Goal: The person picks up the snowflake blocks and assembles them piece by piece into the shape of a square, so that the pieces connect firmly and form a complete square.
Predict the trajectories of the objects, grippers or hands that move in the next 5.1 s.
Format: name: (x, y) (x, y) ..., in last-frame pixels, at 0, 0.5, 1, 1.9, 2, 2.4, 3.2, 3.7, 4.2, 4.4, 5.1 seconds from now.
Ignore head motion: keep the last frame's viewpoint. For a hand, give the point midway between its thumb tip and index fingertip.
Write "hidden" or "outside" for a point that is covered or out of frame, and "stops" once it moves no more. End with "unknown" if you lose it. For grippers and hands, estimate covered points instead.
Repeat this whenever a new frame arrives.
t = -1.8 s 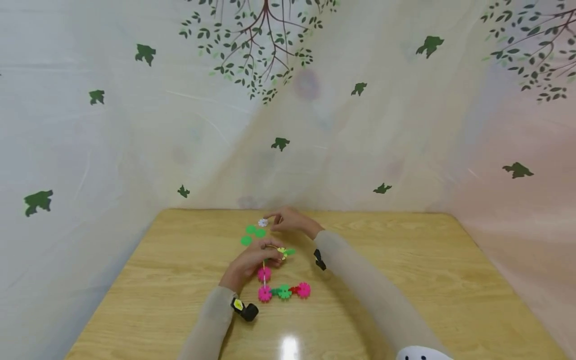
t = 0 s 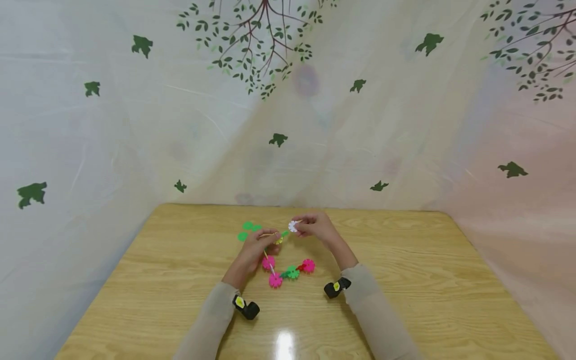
multicolored snowflake block assembly: (279, 263) (281, 263) (279, 264) (280, 263) (279, 264) (280, 264) (265, 281) (263, 283) (263, 283) (262, 284) (276, 271)
white snowflake block: (293, 226) (292, 229) (291, 230) (292, 229) (292, 230) (291, 231) (284, 250) (284, 253) (284, 253) (283, 254) (282, 236)
green snowflake block: (256, 228) (256, 228) (256, 228) (256, 228) (256, 228) (256, 228) (256, 228) (256, 228) (256, 228) (262, 230) (295, 231)
left hand: (281, 234) (282, 234) (281, 234) (283, 232) (283, 232) (284, 234) (276, 251) (275, 253) (275, 254) (276, 256) (279, 237)
right hand: (295, 223) (293, 227) (293, 228) (294, 227) (294, 227) (294, 228) (285, 234) (265, 229) (257, 230) (263, 231) (296, 229)

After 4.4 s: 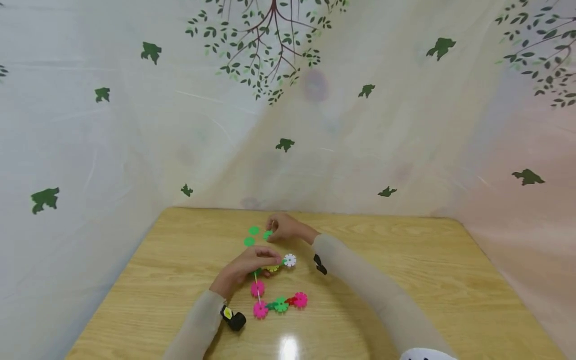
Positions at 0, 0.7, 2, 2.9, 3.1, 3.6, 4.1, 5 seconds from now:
multicolored snowflake block assembly: (268, 290) (282, 277) (303, 272) (304, 276) (304, 276) (301, 277) (291, 278) (287, 280)
white snowflake block: (290, 260) (288, 241) (290, 244) (290, 249) (290, 248) (289, 248) (277, 249) (272, 253)
green snowflake block: (268, 235) (302, 236) (299, 244) (297, 248) (297, 248) (295, 249) (284, 250) (281, 252)
left hand: (282, 261) (285, 243) (290, 243) (290, 248) (290, 248) (289, 249) (278, 249) (274, 251)
right hand: (269, 236) (303, 234) (302, 244) (300, 250) (299, 250) (298, 251) (286, 250) (260, 229)

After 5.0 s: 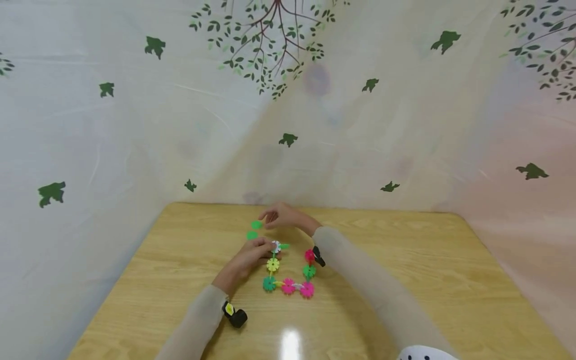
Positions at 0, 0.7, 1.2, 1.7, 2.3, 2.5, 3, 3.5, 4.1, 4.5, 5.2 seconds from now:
multicolored snowflake block assembly: (290, 274) (289, 275) (290, 274) (290, 272) (295, 263) stops
green snowflake block: (256, 225) (261, 227) (282, 231) (295, 235) (296, 236) (295, 235) stops
right hand: (263, 224) (262, 229) (284, 231) (295, 233) (297, 231) (296, 231) (294, 234) (293, 234) (293, 235) (291, 236) (296, 235)

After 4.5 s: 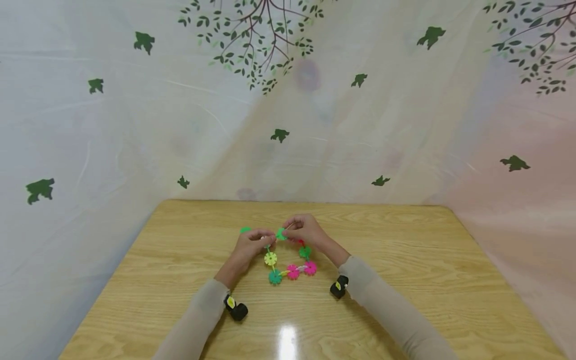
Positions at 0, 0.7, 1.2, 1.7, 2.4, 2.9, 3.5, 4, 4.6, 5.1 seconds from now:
multicolored snowflake block assembly: (289, 258) (291, 258) (291, 259) (286, 263) (282, 273) (281, 274) (282, 273) (286, 265) (289, 258) (292, 253)
white snowflake block: (265, 238) (267, 237) (266, 239) (265, 241) (264, 251) (263, 251) (263, 250) (265, 244) (272, 236) (273, 233)
green snowflake block: hidden hidden hidden hidden (273, 251) (273, 252) (273, 250) (274, 244) (281, 235) (282, 231)
green snowflake block: (281, 234) (285, 234) (287, 235) (281, 239) (281, 251) (281, 251) (282, 251) (283, 244) (290, 235) (291, 231)
green snowflake block: (246, 230) (246, 230) (246, 230) (246, 230) (246, 230) (246, 230) (271, 229) (292, 229) (302, 228) (302, 229)
left hand: (276, 236) (281, 237) (282, 239) (278, 242) (277, 252) (276, 253) (277, 252) (279, 245) (286, 237) (286, 233)
right hand: (284, 231) (289, 230) (289, 231) (284, 237) (263, 225) (247, 231) (271, 232) (291, 229) (303, 227) (305, 229)

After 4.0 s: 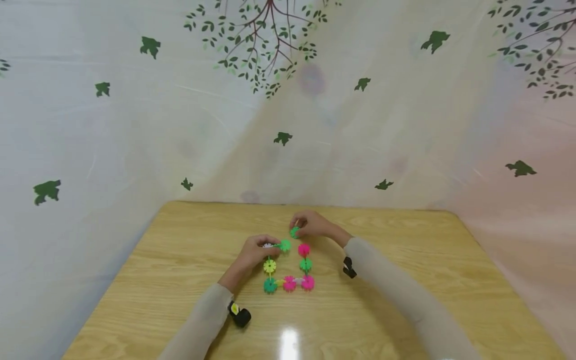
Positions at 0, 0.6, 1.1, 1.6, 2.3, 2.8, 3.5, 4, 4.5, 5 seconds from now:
multicolored snowflake block assembly: (288, 267) (291, 260) stops
white snowflake block: (267, 246) (274, 238) (276, 235) (277, 238) (278, 238) (278, 236) (280, 236) (280, 237) (277, 236) (276, 238)
green snowflake block: (276, 246) (283, 237) (285, 233) (286, 237) (287, 238) (287, 236) (287, 237) (287, 238) (284, 238) (283, 239)
green snowflake block: (285, 246) (292, 237) (294, 234) (295, 236) (295, 236) (295, 235) (295, 236) (295, 236) (292, 235) (290, 237)
left hand: (281, 247) (288, 239) (288, 235) (292, 237) (294, 235) stops
right hand: (294, 232) (306, 229) (308, 231) (306, 232) (305, 231) (305, 232) (306, 232) (305, 233) stops

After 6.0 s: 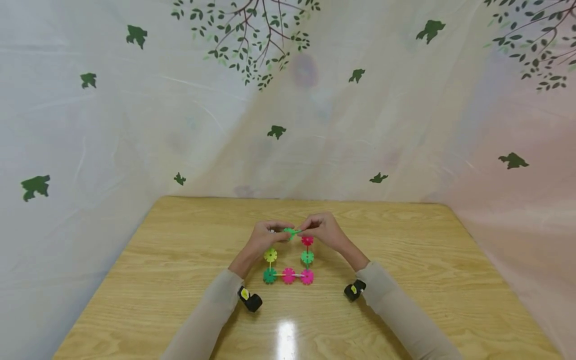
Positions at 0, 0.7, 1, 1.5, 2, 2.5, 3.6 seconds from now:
multicolored snowflake block assembly: (289, 257) (287, 257) (288, 256) (287, 251) (289, 247) stops
right hand: (299, 233) (304, 229) (304, 232) (305, 224) (306, 220) stops

